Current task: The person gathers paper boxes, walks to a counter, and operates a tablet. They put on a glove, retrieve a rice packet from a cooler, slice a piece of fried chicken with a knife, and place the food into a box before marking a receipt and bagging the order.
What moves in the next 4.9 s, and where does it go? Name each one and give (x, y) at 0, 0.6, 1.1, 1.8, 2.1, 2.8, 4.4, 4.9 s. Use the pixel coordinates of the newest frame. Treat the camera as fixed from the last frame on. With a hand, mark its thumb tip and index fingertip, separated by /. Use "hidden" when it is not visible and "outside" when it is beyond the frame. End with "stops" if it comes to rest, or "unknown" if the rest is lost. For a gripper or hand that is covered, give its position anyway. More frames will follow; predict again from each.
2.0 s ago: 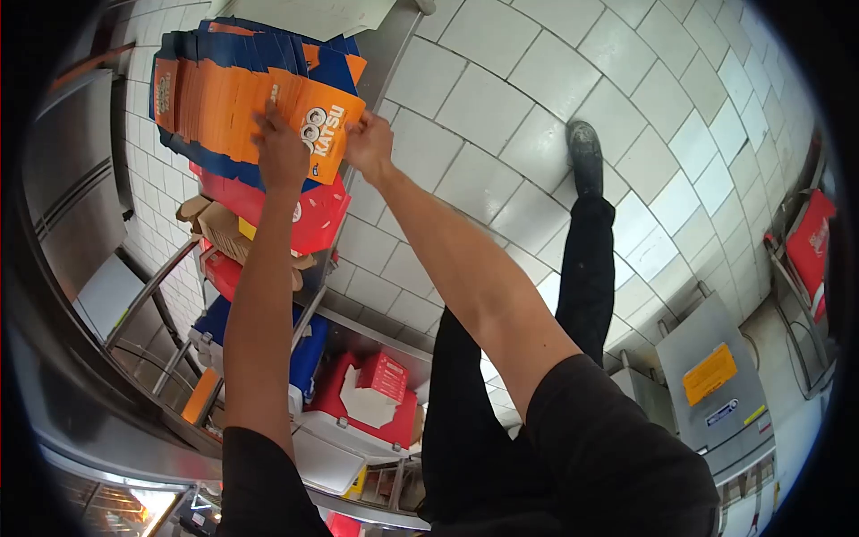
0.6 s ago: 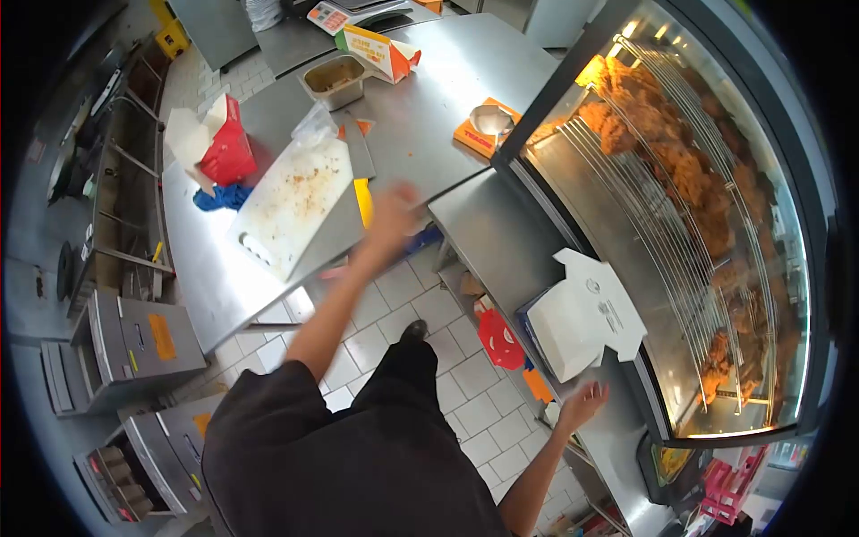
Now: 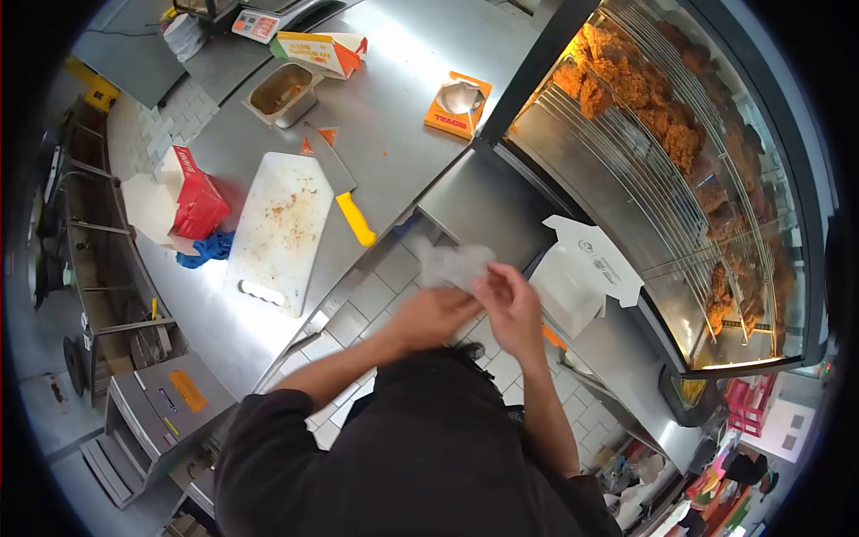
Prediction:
left hand: (457, 311)/(473, 298) (463, 367)/(474, 372) (406, 433)/(413, 394) (358, 352)/(357, 346) (341, 257)/(337, 246) (382, 343)/(383, 324) outside outside
right hand: (500, 286)/(495, 275) (471, 391)/(478, 391) (418, 476)/(423, 481) (427, 409)/(431, 399) (442, 442)/(444, 440) (429, 463)/(428, 461) outside outside

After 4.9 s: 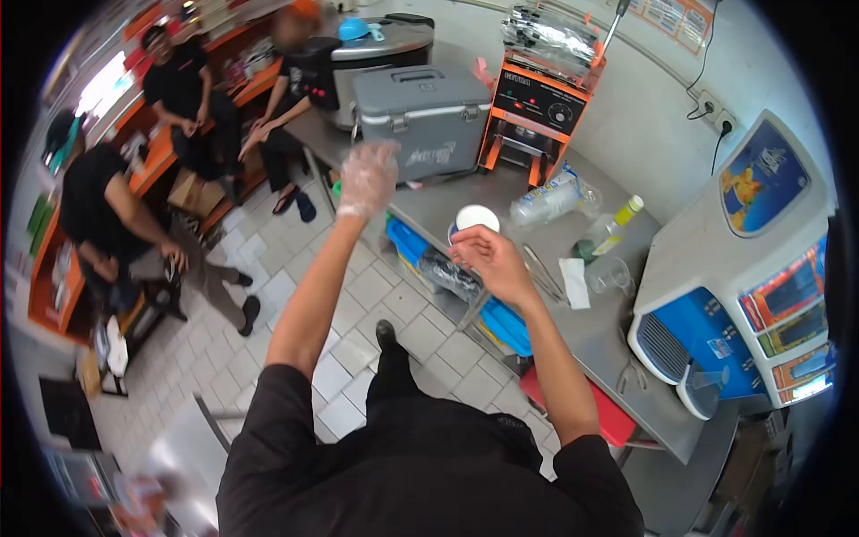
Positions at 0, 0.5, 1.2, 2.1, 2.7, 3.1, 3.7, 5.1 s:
gray cooler lid: (420, 89) (413, 33) (412, 30) hidden hidden hidden hidden hidden
pink and white wrapped rice packet: hidden hidden (413, 116) outside outside outside hidden hidden
left hand: (398, 175)/(396, 149) (383, 24)/(381, 22) (385, 18)/(382, 15) outside outside unknown
right hand: (463, 253)/(457, 248) (419, 119)/(419, 120) (406, 124)/(426, 115) (508, 534)/outside outside outside unknown

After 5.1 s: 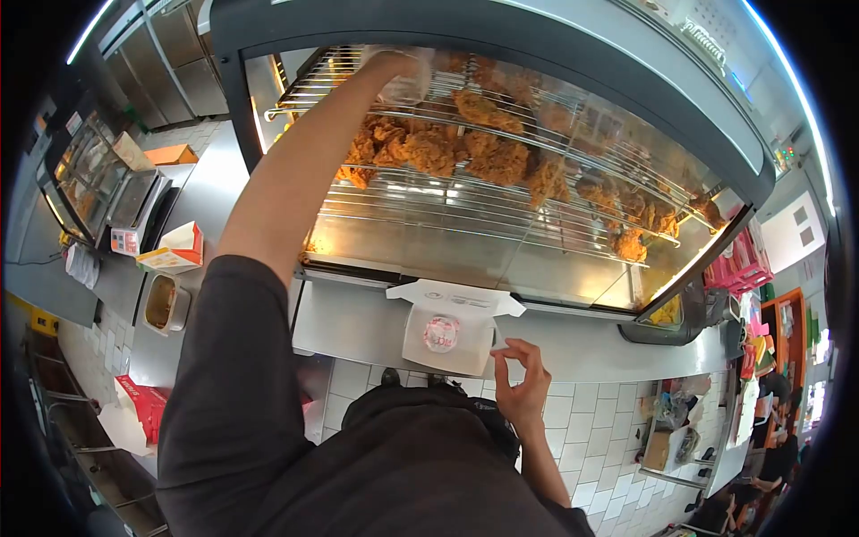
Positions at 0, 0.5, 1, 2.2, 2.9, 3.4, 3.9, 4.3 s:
yellow-handled knife: (242, 370) (242, 370) (223, 356) (206, 385) (214, 398) (209, 394) (236, 362) (237, 358)
piece of fried chicken: hidden (304, 351) (215, 401) (213, 389) (212, 383) (206, 383) (206, 371) (204, 380)
left hand: (412, 45)/(404, 36) (307, 372)/(279, 359) (221, 416)/(202, 409) (215, 403)/(207, 401) (216, 408)/(212, 408) (211, 407)/(212, 406) (203, 370)/(203, 368) (215, 376)/(207, 366)
right hand: (498, 359)/(507, 346) (420, 379)/(417, 367) (248, 377)/(243, 358) (229, 395)/(226, 381) (227, 408)/(226, 394) (226, 403)/(222, 389) (241, 369)/(237, 349) (393, 392)/(406, 375)

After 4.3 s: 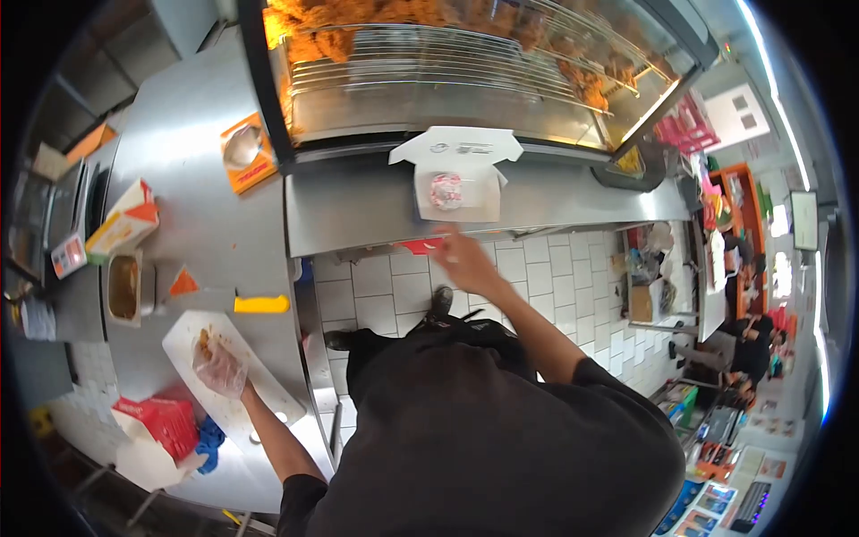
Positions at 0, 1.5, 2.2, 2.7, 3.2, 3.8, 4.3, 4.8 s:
orange and blue Mang Katsu paper box: (456, 177) (456, 177) (456, 177) (460, 188) (578, 212) (659, 223) (671, 202) (671, 203)
pink and white wrapped rice packet: (446, 191) (446, 191) (446, 191) (451, 196) (573, 215) (655, 220) (668, 201) (671, 203)
piece of fried chicken: (204, 349) (477, 195) (477, 195) (473, 202) (582, 227) (658, 230) (669, 207) (669, 208)
sliding glass door of the chicken warmer: (564, 67) (564, 67) (564, 67) (564, 67) (566, 82) (642, 118) hidden hidden
left hand: (216, 335)/(202, 328) (459, 220)/(475, 211) (228, 382)/(224, 402) (415, 89)/(403, 78) (356, 72)/(309, 80) (555, 114)/(526, 110) (663, 202)/(655, 195) (664, 199)/(658, 197)
right hand: (430, 256)/(436, 235) (482, 207)/(475, 202) (498, 197)/(508, 189) (505, 203)/(504, 207) (600, 239)/(596, 242) (674, 235)/(672, 237) (677, 206)/(672, 214) (677, 204)/(671, 205)

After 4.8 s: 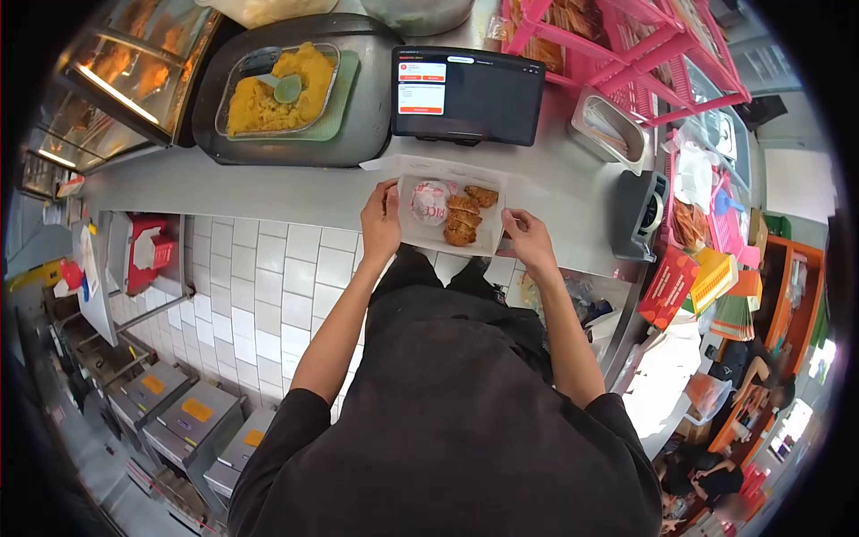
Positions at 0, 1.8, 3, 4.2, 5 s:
small sauce sachet: hidden (629, 154) (466, 211) stops
left hand: (395, 188)/(398, 181) (295, 220)/(298, 222) (389, 46)/(395, 29) (395, 212)/(415, 182) (398, 206)/(407, 176)
right hand: (501, 214)/(499, 214) (666, 142)/(651, 151) (565, 174)/(557, 147) (540, 222)/(534, 204) (496, 229)/(494, 199)

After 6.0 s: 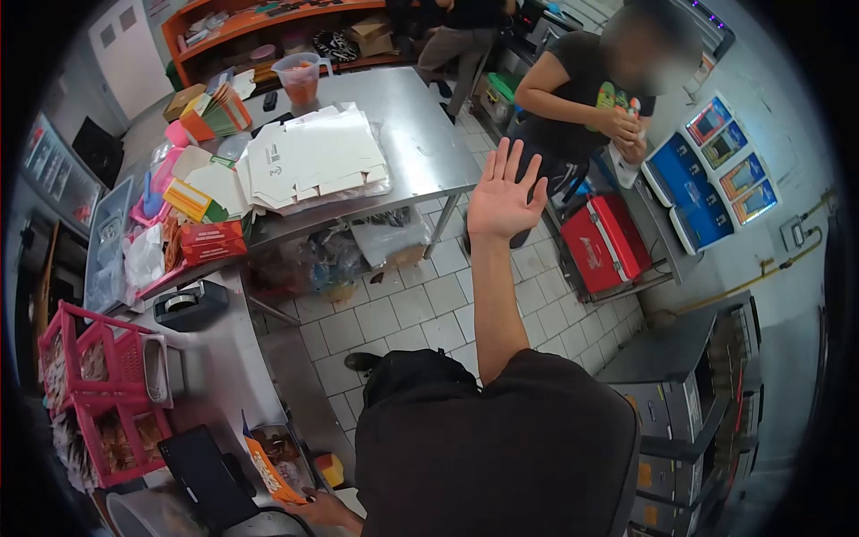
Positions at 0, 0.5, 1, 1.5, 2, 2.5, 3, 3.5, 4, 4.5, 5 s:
white paper receipt: (624, 164) (624, 164) (462, 299) (295, 409) (236, 385) (227, 382) (237, 374) (243, 360) (224, 354) stops
left hand: (303, 494)/(276, 500) (300, 492)/(274, 499) (299, 490)/(268, 499) (256, 405)/(260, 384) (227, 384)/(224, 380) (182, 383)/(161, 381) (252, 367)/(223, 366) (266, 366)/(213, 375) (240, 350)/(208, 369) stops
right hand: (546, 182)/(540, 155) (538, 218)/(489, 191) (448, 301)/(435, 275) (282, 394)/(275, 382) (229, 373)/(212, 369) (238, 373)/(249, 372) (252, 371)/(266, 366) (262, 357)/(273, 352) (150, 381)/(146, 378) (156, 384)/(155, 385) (161, 371)/(159, 373)

